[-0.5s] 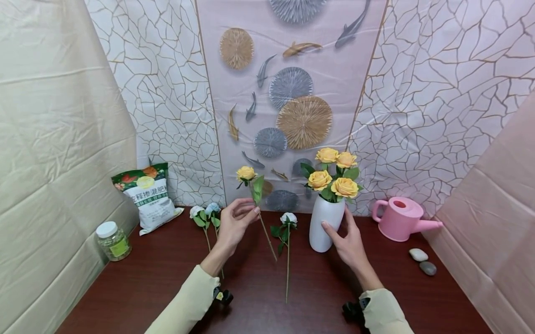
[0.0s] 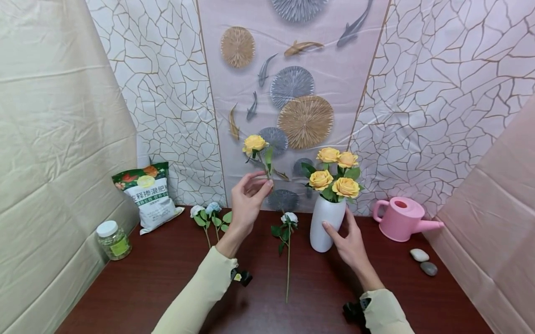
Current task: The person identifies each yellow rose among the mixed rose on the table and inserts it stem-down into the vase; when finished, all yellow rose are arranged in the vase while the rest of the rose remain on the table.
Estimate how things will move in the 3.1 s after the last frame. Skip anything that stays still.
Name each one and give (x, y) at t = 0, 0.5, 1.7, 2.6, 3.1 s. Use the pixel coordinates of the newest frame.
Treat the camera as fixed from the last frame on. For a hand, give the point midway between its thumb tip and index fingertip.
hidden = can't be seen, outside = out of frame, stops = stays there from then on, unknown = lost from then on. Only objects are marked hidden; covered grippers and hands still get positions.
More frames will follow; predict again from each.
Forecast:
yellow rose: (254, 145) (254, 136) (304, 171) (324, 170) (324, 178)
left hand: (274, 178) (288, 164) (322, 189) (331, 186) (330, 190)

